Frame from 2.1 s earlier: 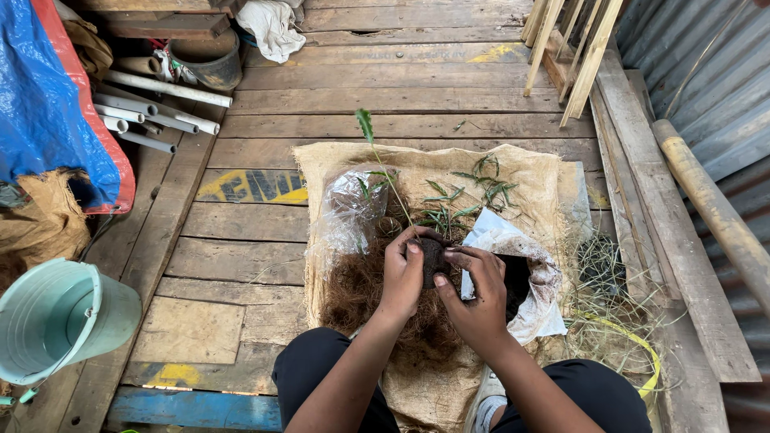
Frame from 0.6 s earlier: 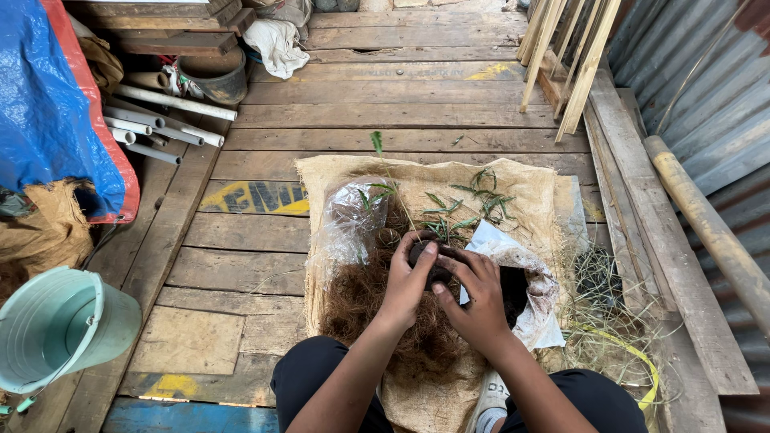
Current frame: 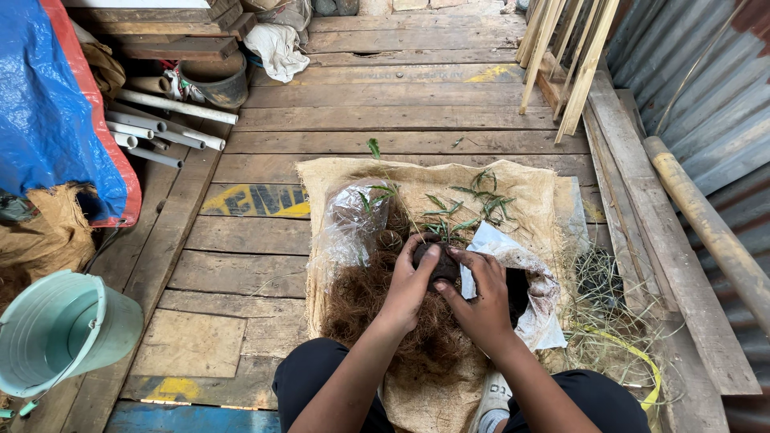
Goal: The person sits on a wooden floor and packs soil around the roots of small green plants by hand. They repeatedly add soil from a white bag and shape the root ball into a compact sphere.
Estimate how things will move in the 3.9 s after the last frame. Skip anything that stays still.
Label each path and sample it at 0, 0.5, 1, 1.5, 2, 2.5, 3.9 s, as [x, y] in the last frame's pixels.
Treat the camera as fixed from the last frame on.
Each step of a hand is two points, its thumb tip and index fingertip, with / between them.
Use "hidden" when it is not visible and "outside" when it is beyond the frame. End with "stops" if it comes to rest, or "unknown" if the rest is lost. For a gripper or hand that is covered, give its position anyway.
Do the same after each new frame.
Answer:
green seedling with dark soil root ball: [434, 262] [434, 264] [434, 270] [422, 269] [422, 270] stops
left hand: [434, 247]/[436, 239] [424, 243]/[436, 241] [431, 245]/[439, 244] [404, 236]/[422, 243] [400, 237]/[420, 243] [402, 239]/[424, 249] [400, 241]/[427, 251]
right hand: [440, 284]/[455, 253] [437, 285]/[444, 259] [436, 286]/[442, 264] [422, 300]/[432, 277] [424, 318]/[435, 285] [431, 313]/[437, 272] [431, 318]/[450, 280]

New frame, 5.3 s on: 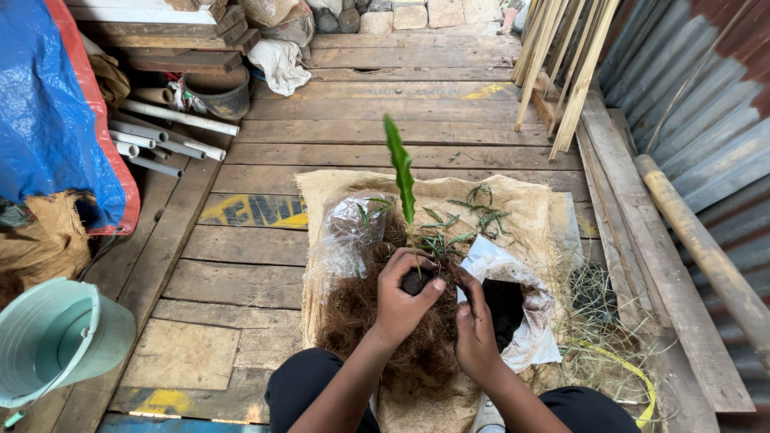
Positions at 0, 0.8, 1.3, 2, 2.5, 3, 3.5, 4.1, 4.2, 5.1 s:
green seedling with dark soil root ball: [417, 281] [419, 279] [425, 282] [427, 284] [422, 284] [418, 293] [422, 303] [426, 307] [427, 304] [398, 275]
left hand: [444, 280]/[430, 268] [443, 272]/[428, 269] [449, 274]/[434, 272] [449, 275]/[435, 276] [446, 277]/[433, 277] [409, 267]/[419, 268] [398, 273]/[427, 275] [416, 277]/[431, 280] [414, 276]/[430, 276] [382, 258]/[385, 252]
right hand: [461, 299]/[461, 271] [451, 304]/[447, 284] [457, 301]/[451, 281] [454, 298]/[448, 280] [454, 295]/[446, 280] [428, 323]/[440, 288] [428, 336]/[439, 286] [433, 339]/[435, 288] [437, 336]/[436, 283] [510, 303]/[511, 290]

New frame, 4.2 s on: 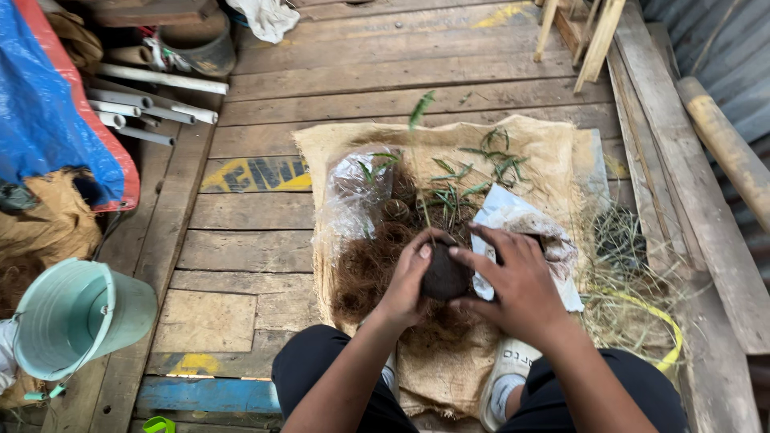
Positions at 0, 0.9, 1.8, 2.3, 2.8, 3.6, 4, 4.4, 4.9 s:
green seedling with dark soil root ball: [444, 273] [410, 243] [420, 244] [424, 249] [440, 250] [471, 247] [472, 235] [462, 228] [460, 227]
handful of dark soil: hidden hidden hidden [530, 196] [543, 207] [571, 219] [582, 229] [582, 208] [581, 206]
left hand: [429, 244]/[446, 240] [390, 227]/[394, 217] [410, 220]/[418, 212] [416, 226]/[425, 220] [434, 225]/[446, 218] [467, 223]/[476, 219] [464, 209]/[466, 205] [454, 202]/[458, 198] [453, 200]/[457, 198]
right hand: [456, 307]/[454, 250] [535, 258]/[536, 243] [506, 230]/[511, 207] [521, 194]/[527, 193] [535, 205]/[535, 191] [587, 188]/[575, 204] [583, 202]/[577, 220] [600, 180]/[577, 201] [579, 188]/[576, 185]

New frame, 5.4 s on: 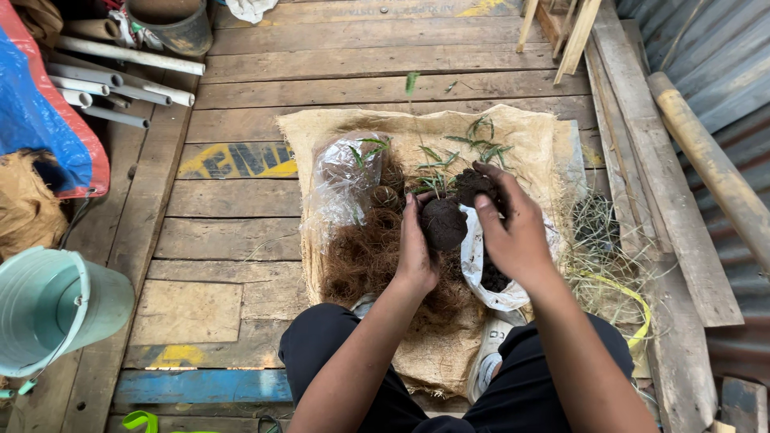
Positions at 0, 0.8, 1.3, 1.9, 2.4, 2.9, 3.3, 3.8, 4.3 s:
green seedling with dark soil root ball: [443, 224] [433, 220] [435, 226] [440, 236] [439, 235] [450, 227] [451, 229] [470, 236] [469, 257]
handful of dark soil: [478, 189] [456, 209] [454, 218] hidden hidden hidden hidden hidden hidden
left hand: [407, 197]/[435, 196] [418, 211]/[422, 198] [420, 224]/[422, 204] [425, 231]/[436, 203] [450, 235]/[443, 212] [438, 212]/[441, 207] [429, 206]/[442, 205] [466, 222]/[469, 216] [476, 250]/[481, 246]
right hand: [478, 198]/[478, 173] [455, 216]/[455, 195] [455, 229]/[454, 205] [465, 243]/[450, 219] [458, 243]/[453, 221] [529, 238]/[503, 193] [570, 212]/[535, 194] [521, 226]/[505, 210] [496, 234]/[485, 203]

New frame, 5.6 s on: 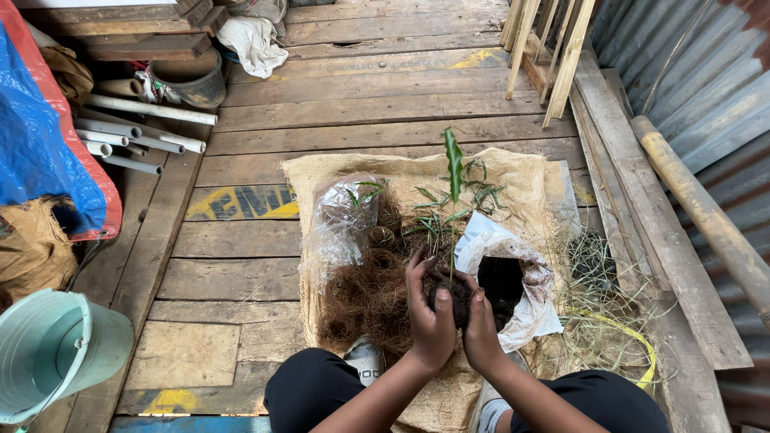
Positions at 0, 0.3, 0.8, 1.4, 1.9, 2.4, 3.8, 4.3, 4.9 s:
green seedling with dark soil root ball: [452, 296] [454, 294] [460, 282] [469, 286] [468, 290] [466, 291] stops
left hand: [442, 289]/[435, 261] [451, 288]/[439, 260] [455, 287]/[450, 255] [463, 291]/[465, 255] [457, 287]/[464, 257] [449, 286]/[463, 258] [459, 289]/[463, 262] [463, 289]/[465, 267] [474, 294]/[468, 270]
right hand: [479, 290]/[449, 274] [481, 290]/[453, 279] [493, 281]/[466, 261] [491, 279]/[477, 264] [480, 284]/[472, 270] [466, 290]/[465, 270] [485, 290]/[464, 272] [485, 290]/[465, 273] [482, 281]/[468, 276]

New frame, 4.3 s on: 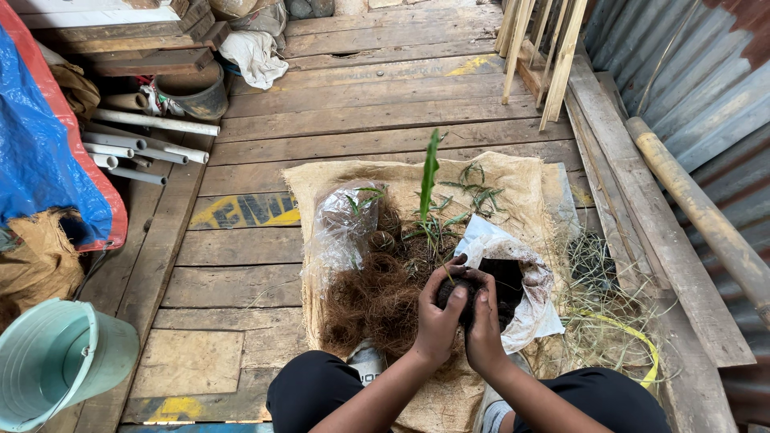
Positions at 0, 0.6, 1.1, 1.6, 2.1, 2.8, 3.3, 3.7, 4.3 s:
green seedling with dark soil root ball: [458, 296] [463, 297] [467, 297] [470, 289] [456, 276] [460, 279] [466, 281] [463, 280] [455, 276]
left hand: [462, 289]/[465, 268] [473, 294]/[467, 271] [479, 303]/[470, 268] [475, 296]/[464, 264] [454, 273]/[446, 257] [454, 273]/[451, 259] [461, 275]/[456, 260] [461, 274]/[460, 261] [460, 284]/[454, 252]
right hand: [484, 291]/[464, 275] [481, 282]/[468, 277] [484, 279]/[468, 276] [504, 275]/[477, 264] [471, 272]/[475, 255] [474, 275]/[468, 262] [480, 276]/[476, 263] [485, 273]/[480, 258] [485, 258]/[469, 254]

